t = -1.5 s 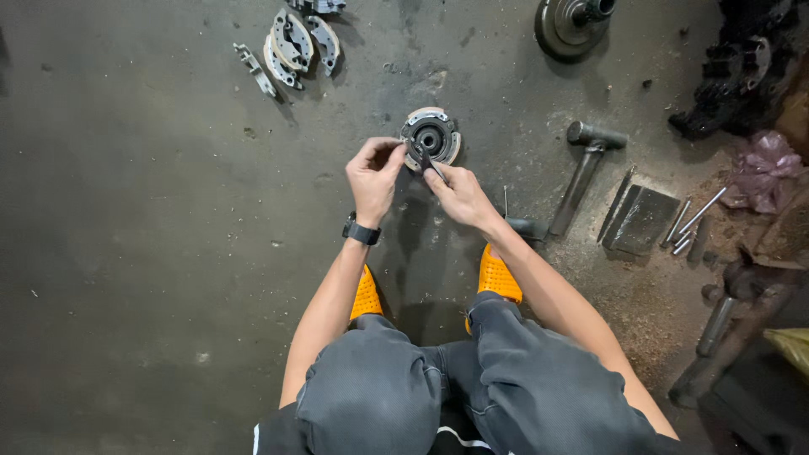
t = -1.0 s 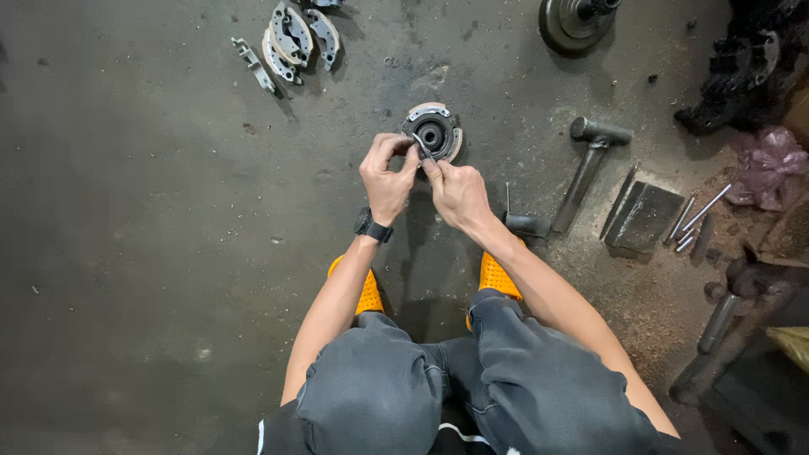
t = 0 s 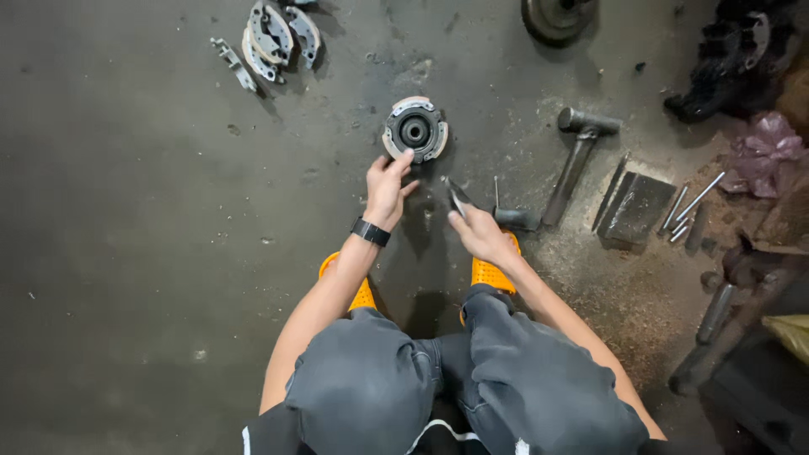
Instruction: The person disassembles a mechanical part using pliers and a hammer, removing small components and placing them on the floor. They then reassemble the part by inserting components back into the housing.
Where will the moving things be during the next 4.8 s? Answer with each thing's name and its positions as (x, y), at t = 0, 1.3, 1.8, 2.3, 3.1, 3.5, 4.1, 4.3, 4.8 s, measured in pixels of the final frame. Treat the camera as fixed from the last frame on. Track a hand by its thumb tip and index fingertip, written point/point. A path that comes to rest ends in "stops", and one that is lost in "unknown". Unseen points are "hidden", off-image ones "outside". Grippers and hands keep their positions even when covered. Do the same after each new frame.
metal pliers: (456, 200) (441, 183) stops
left hand: (414, 146)/(384, 158) (343, 131)/(338, 131) (378, 147)/(371, 145) (399, 166)/(399, 159) (434, 149)/(426, 153) (415, 139)/(407, 141) (426, 147)/(418, 146) (427, 162)/(421, 151) (417, 159)/(419, 154)
right hand: (449, 211)/(450, 213) (434, 192)/(438, 194) (435, 191)/(437, 196) (434, 191)/(437, 196) (435, 193)/(439, 195) (434, 193)/(439, 196) (433, 191)/(438, 197) (434, 191)/(439, 195) (440, 199)/(439, 201)

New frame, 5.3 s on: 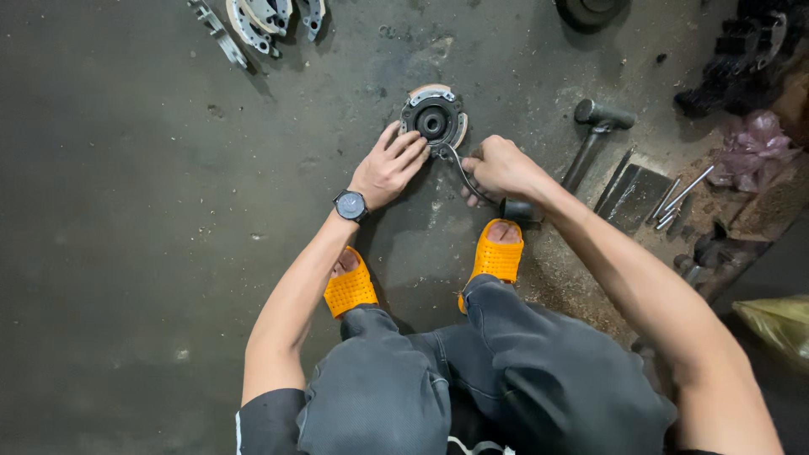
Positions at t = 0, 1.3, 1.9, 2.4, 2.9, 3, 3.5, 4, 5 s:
metal pliers: (465, 174) (447, 158) (461, 180) (520, 220) (467, 147) (438, 131) (432, 145) (429, 144) (503, 193)
left hand: (423, 161)/(430, 150) (418, 156)/(422, 155) (418, 168)/(428, 158) (366, 31)/(369, 25) (380, 86)/(380, 70) (394, 108)/(391, 98) (416, 132)/(414, 131) (417, 139)/(416, 139) (375, 152)/(434, 100)
right hand: (458, 164)/(463, 188) (455, 160)/(468, 165) (456, 182)/(471, 190) (526, 222)/(517, 213) (468, 148)/(450, 149) (437, 152)/(430, 171) (435, 161)/(433, 169) (436, 161)/(439, 177) (490, 204)/(476, 207)

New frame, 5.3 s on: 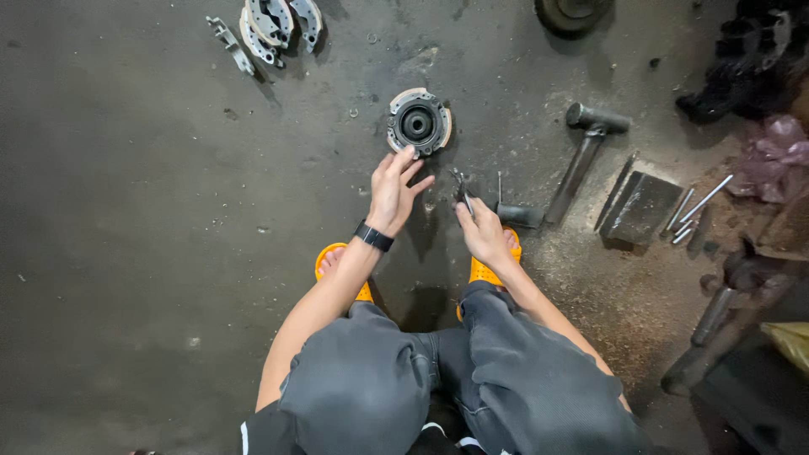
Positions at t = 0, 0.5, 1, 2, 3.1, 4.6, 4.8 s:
metal pliers: (464, 197) (448, 187) (434, 170) (438, 170) (435, 167) (441, 159) (439, 156)
left hand: (412, 145)/(395, 151) (421, 136)/(408, 146) (411, 137)/(404, 143) (356, 116)/(347, 114) (417, 134)/(413, 136) (400, 145)/(408, 138) (398, 145)/(408, 139)
right hand: (460, 204)/(456, 207) (445, 198)/(447, 205) (431, 179)/(436, 192) (433, 175)/(440, 187) (431, 174)/(437, 184) (431, 150)/(438, 175) (428, 150)/(438, 175)

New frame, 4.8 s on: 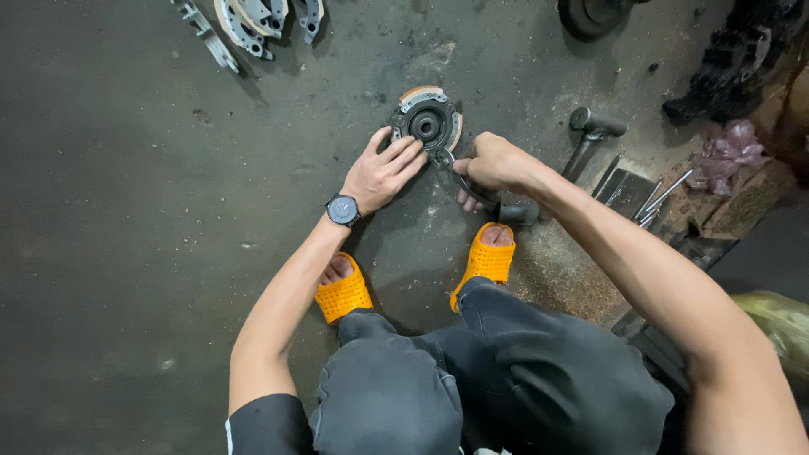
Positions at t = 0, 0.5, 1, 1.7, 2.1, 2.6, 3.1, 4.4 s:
metal pliers: (460, 176) (449, 165) (449, 161) (466, 184) (455, 171) (460, 170) (451, 165) (444, 157)
left hand: (417, 164)/(425, 155) (416, 164)/(428, 154) (417, 162)/(427, 154) (420, 168)/(428, 159) (417, 166)/(425, 156) (416, 166)/(426, 154) (414, 167)/(424, 156) (374, 137)/(378, 125)
right hand: (449, 168)/(458, 196) (446, 157)/(462, 170) (457, 154)/(468, 169) (451, 174)/(464, 197) (452, 159)/(472, 165) (464, 158)/(476, 166) (455, 159)/(470, 161) (455, 171)/(456, 169)

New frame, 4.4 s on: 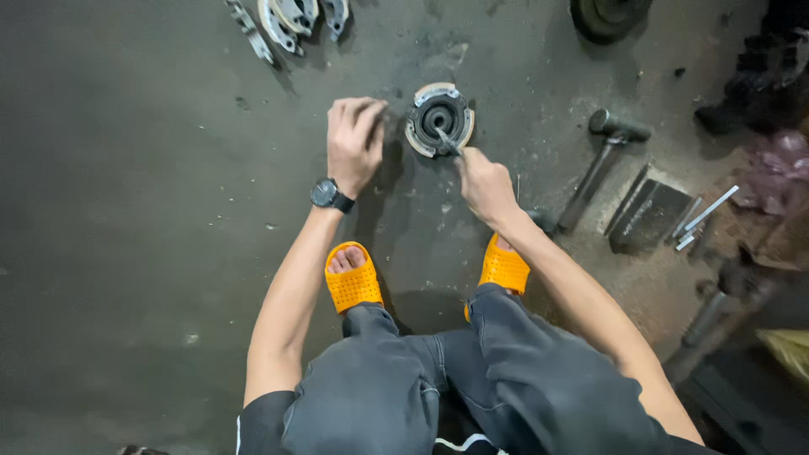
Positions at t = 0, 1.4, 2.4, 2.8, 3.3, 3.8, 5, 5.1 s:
metal pliers: (451, 145) (440, 146) (439, 151) (531, 190) (482, 198) (473, 177) (469, 168) (470, 167)
left hand: (381, 116)/(384, 104) (420, 124)/(411, 104) (431, 145)/(431, 144) (400, 129)/(385, 101) (410, 145)/(452, 94) (448, 153)/(452, 74) (444, 149)/(451, 80) (446, 150)/(451, 82)
right hand: (462, 159)/(463, 158) (443, 162)/(443, 179) (445, 165)/(446, 186) (508, 199)/(502, 196) (481, 211)/(486, 228) (472, 189)/(470, 195) (466, 179)/(467, 185) (467, 177)/(471, 184)

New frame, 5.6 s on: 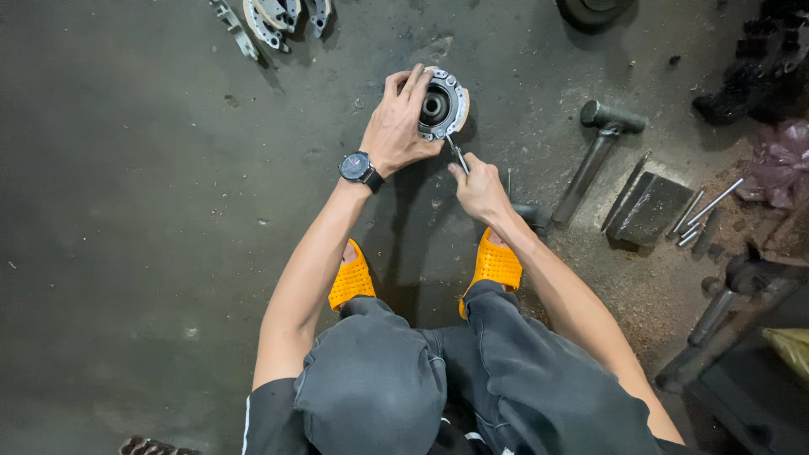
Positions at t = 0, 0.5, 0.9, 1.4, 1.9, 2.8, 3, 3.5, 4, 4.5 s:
left hand: (434, 141)/(430, 71) (334, 109)/(331, 107) (376, 109)/(367, 108) (439, 131)/(437, 128) (437, 127)/(434, 125) (434, 139)/(433, 131) (421, 142)/(426, 131) (410, 136)/(421, 131) stops
right hand: (454, 166)/(462, 177) (452, 166)/(460, 178) (452, 167)/(459, 179) (452, 164)/(458, 175) (452, 164)/(454, 176) (462, 168)/(467, 181) (451, 149)/(457, 172) (439, 139)/(447, 165) (444, 137)/(459, 162) (449, 134)/(466, 145)

